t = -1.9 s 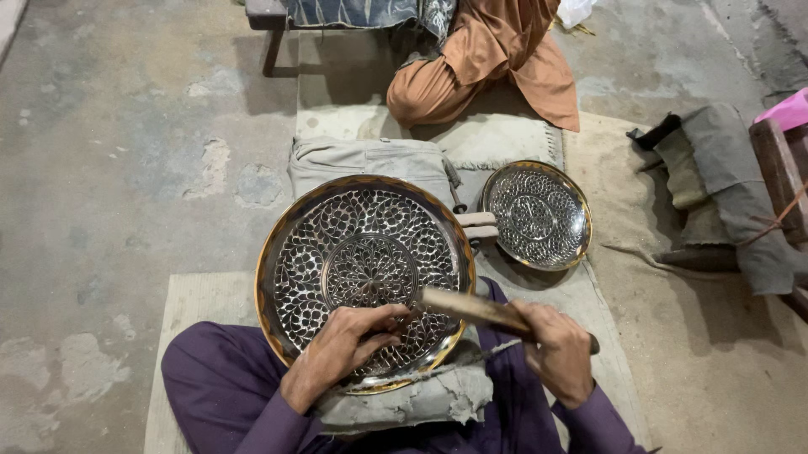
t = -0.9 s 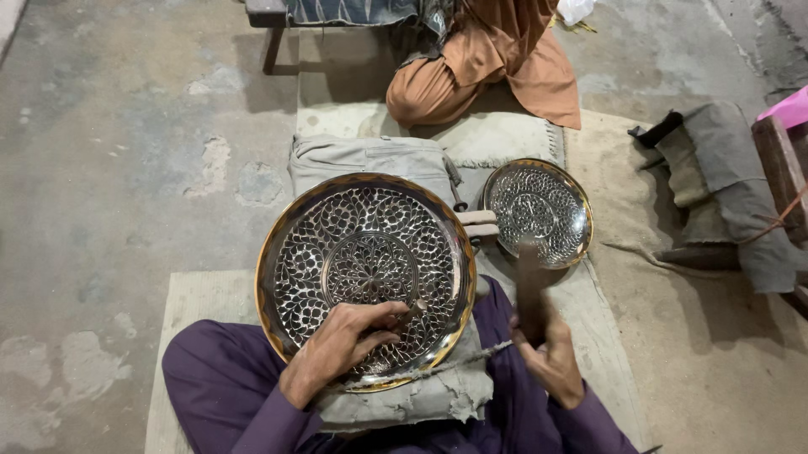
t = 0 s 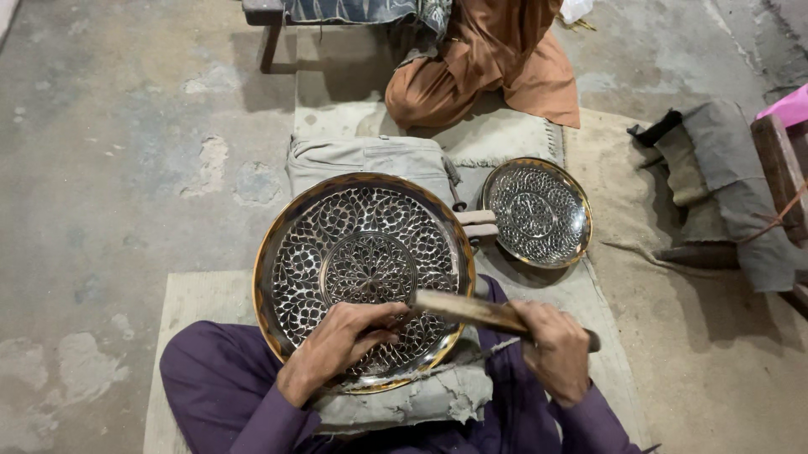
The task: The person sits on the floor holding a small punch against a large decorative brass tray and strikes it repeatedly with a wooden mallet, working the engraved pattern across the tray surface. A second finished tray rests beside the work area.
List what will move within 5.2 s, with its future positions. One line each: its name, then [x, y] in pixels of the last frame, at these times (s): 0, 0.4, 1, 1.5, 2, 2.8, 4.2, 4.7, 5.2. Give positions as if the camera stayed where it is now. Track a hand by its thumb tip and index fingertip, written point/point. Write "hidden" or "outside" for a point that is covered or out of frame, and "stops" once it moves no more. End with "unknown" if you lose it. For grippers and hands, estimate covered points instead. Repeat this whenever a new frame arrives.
wooden mallet stick: [502, 319] [527, 303] [545, 290] [510, 315] [503, 317] [560, 325] [481, 282] [503, 275] [509, 283]
right hand: [527, 336]/[516, 302] [527, 333]/[522, 301] [523, 331]/[524, 294] [535, 335]/[524, 300] [528, 337]/[512, 307] [490, 357]/[498, 348] [490, 335]/[499, 315] stops

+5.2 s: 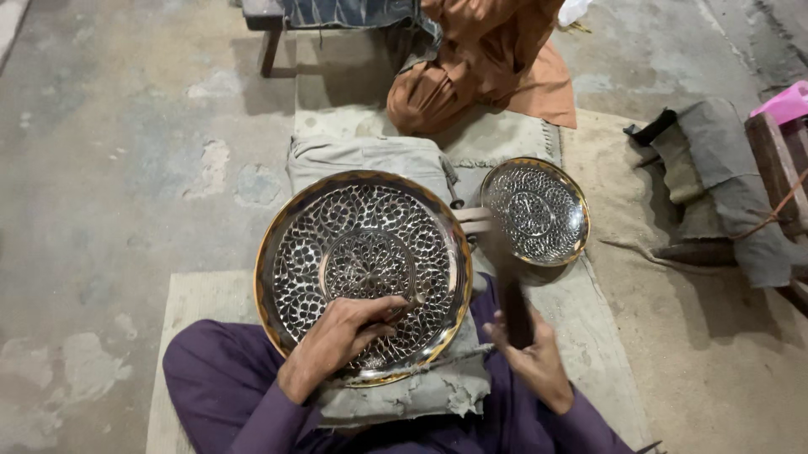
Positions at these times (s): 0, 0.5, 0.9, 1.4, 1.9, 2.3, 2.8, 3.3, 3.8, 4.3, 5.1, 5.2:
wooden mallet stick: [508, 280] [466, 291] [460, 302] [505, 313] [510, 293] [513, 288] [513, 302] [486, 310] [485, 308] [495, 316] [487, 313] [494, 315]
right hand: [493, 330]/[500, 308] [507, 339]/[511, 305] [507, 332]/[503, 289] [506, 331]/[501, 296] [507, 336]/[506, 306] [512, 334]/[519, 296] [519, 349]/[514, 308] [509, 345]/[512, 311] [512, 341]/[512, 304] [513, 331]/[506, 307] [510, 336]/[507, 309] [518, 338]/[512, 306]

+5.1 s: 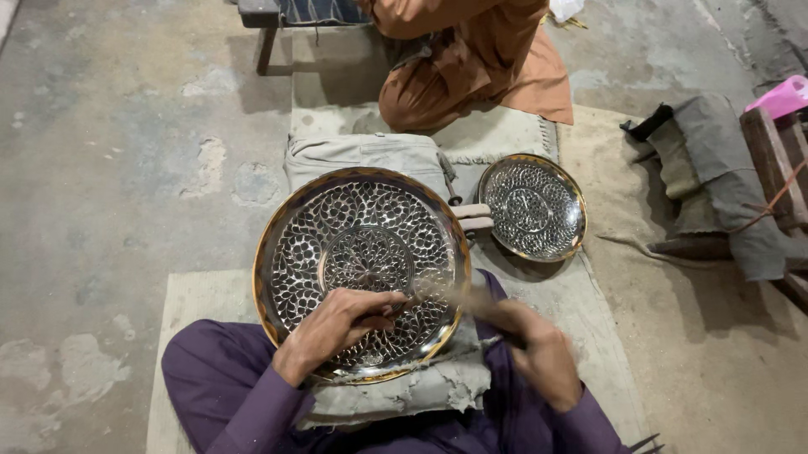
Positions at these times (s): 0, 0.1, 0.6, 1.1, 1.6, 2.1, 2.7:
wooden mallet stick: [486, 309] [493, 311] [493, 314] [494, 319] [495, 306] [497, 319] [509, 315]
right hand: [509, 332]/[506, 305] [517, 333]/[511, 302] [514, 332]/[508, 304] [521, 347]/[508, 308] [510, 331]/[508, 305] [521, 339]/[511, 308] [499, 331]/[497, 306]

